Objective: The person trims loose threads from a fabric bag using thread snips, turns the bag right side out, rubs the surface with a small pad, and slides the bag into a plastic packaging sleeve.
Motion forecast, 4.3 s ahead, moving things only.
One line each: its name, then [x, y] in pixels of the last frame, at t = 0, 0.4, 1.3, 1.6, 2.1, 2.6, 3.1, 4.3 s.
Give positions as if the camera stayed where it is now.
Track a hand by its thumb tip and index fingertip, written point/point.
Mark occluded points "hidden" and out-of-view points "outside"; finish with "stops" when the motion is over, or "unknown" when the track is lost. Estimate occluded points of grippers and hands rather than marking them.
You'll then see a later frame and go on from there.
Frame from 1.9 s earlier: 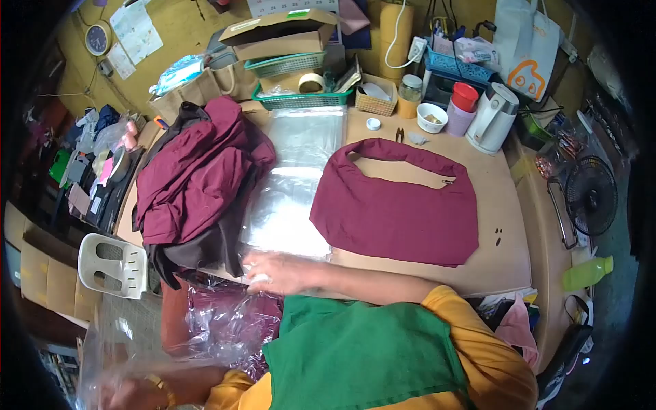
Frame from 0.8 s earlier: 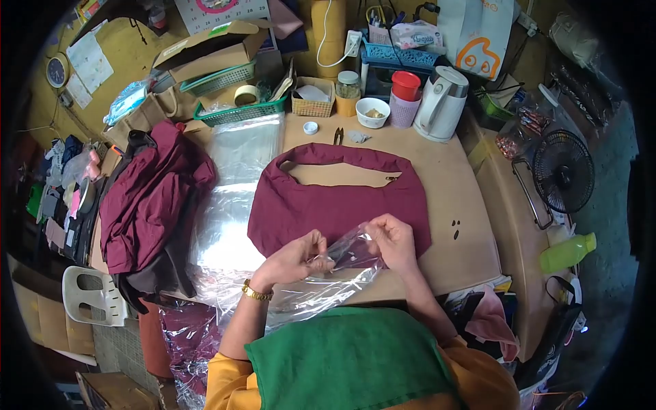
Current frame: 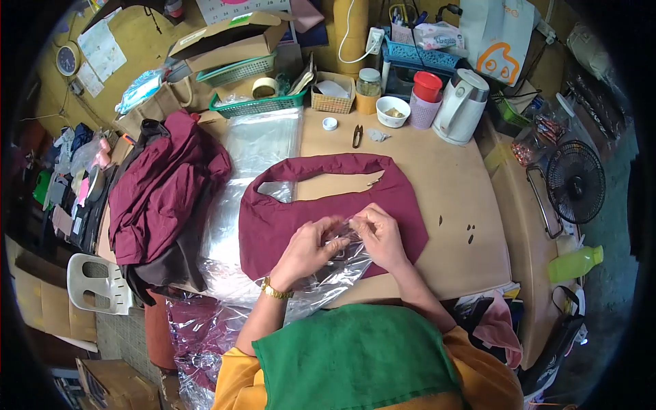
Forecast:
clear plastic packaging sleeve: [313, 282] [315, 282] [365, 269] [314, 264] [303, 266] [338, 266] [320, 251] [250, 180]
left hand: [346, 242]/[335, 210] [356, 245]/[350, 242] [323, 308]/[317, 303] [239, 214]/[247, 225] [220, 224]/[227, 230] [282, 285]/[287, 275] [252, 240]/[258, 241] [175, 211]/[173, 199]
right hand: [349, 221]/[355, 227] [362, 217]/[364, 224] [459, 184]/[455, 191] [391, 252]/[394, 255] [386, 270]/[390, 274] [446, 205]/[436, 216] [411, 229]/[398, 244] [385, 210]/[379, 185]

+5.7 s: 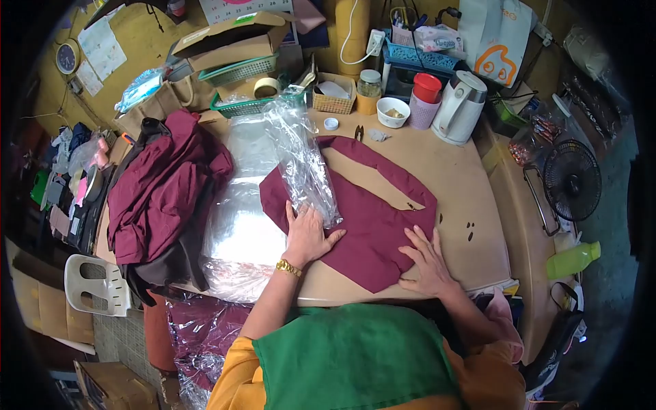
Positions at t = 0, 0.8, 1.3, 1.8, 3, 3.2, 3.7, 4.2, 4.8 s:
maroon fabric shoulder bag: [361, 228] [393, 252] [378, 251] [383, 232] [311, 217] [293, 191] [397, 176] [369, 212] [355, 231]
clear plastic packaging sleeve: [305, 169] [364, 179] [284, 206] [284, 198] [276, 211] [283, 205] [373, 203] [369, 229] [366, 239]
left hand: [343, 232]/[320, 211] [359, 268]/[356, 250] [217, 256]/[225, 247] [248, 220]/[250, 193] [314, 254]/[335, 234] [335, 283]/[355, 272] [331, 279]/[358, 246] [370, 295]/[399, 268] [400, 207]/[395, 173]
right hand: [406, 276]/[403, 252] [382, 221]/[377, 220] [370, 215]/[366, 210] [406, 218]/[397, 206] [312, 200]/[307, 189] [328, 183]/[324, 170] [430, 159]/[437, 148] [343, 227]/[337, 191] [312, 233]/[300, 214]

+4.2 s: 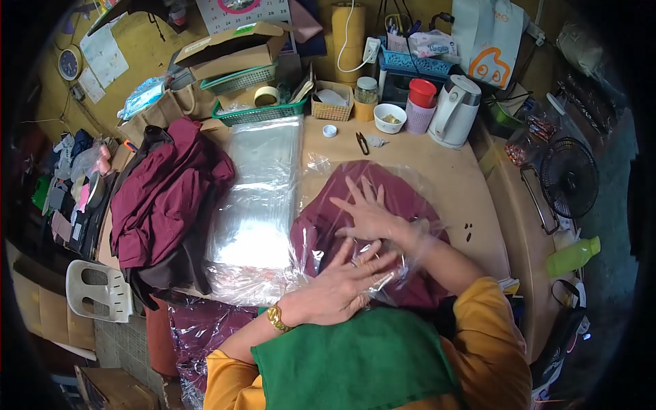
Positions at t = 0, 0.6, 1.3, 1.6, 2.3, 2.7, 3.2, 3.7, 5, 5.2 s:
maroon fabric shoulder bag: [367, 213] [355, 231] [403, 195] [390, 197] [391, 198] [394, 194] [384, 207] [377, 211] [381, 195] [376, 196]
clear plastic packaging sleeve: [367, 231] [365, 241] [408, 226] [399, 223] [394, 226] [396, 222] [391, 236] [391, 234] [395, 227] [394, 228]
left hand: [370, 294]/[397, 266] [398, 209]/[392, 177] [328, 236]/[314, 239] [314, 201]/[329, 199] [312, 188]/[320, 173] [353, 261]/[326, 219] [314, 228]/[293, 204] [329, 216]/[310, 197] [324, 183]/[305, 175] [325, 177]/[327, 177]
right hand: [343, 230]/[336, 195] [312, 237]/[300, 218] [360, 203]/[364, 181] [354, 234]/[353, 195] [331, 244]/[331, 198] [333, 204]/[343, 172] [324, 257]/[317, 218] [376, 194]/[388, 168] [375, 261]/[367, 232] [428, 317]/[416, 276]

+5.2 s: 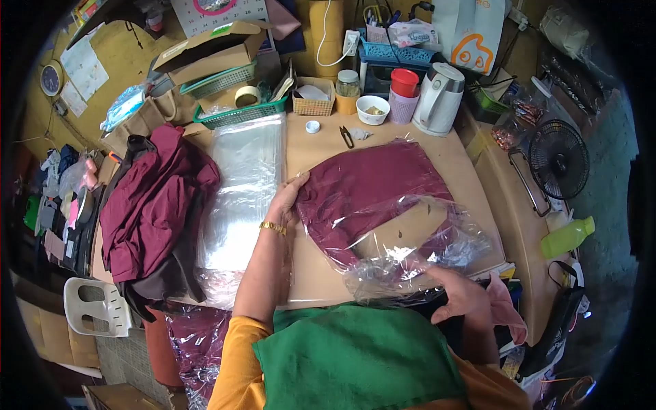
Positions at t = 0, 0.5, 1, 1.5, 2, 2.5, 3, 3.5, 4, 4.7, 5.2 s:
maroon fabric shoulder bag: [364, 190] [242, 185] [247, 222] [263, 231] [263, 231] [284, 219] [283, 216] [283, 217] [284, 226] [265, 230] [265, 230]
clear plastic packaging sleeve: [384, 220] [288, 172] [267, 214] [330, 223] [310, 235] [334, 234] [323, 227] [321, 229] [331, 233] [340, 225] [332, 219]
left hand: [310, 174]/[312, 174] [182, 213]/[184, 212] [239, 278]/[238, 288] [228, 279]/[204, 271] [397, 202]/[398, 203] [358, 222]/[367, 201] [299, 242]/[287, 211] [281, 237]/[255, 215] [246, 246]/[240, 254] [221, 265]/[197, 251] [268, 212]/[245, 194]
right hand: [425, 309]/[409, 268] [457, 125]/[446, 139] [311, 175]/[310, 170] [462, 224]/[465, 226] [391, 223]/[383, 227] [292, 211]/[294, 199] [287, 191]/[279, 167] [284, 191]/[278, 166] [415, 257]/[390, 262] [458, 214]/[462, 214] [416, 139]/[418, 144]

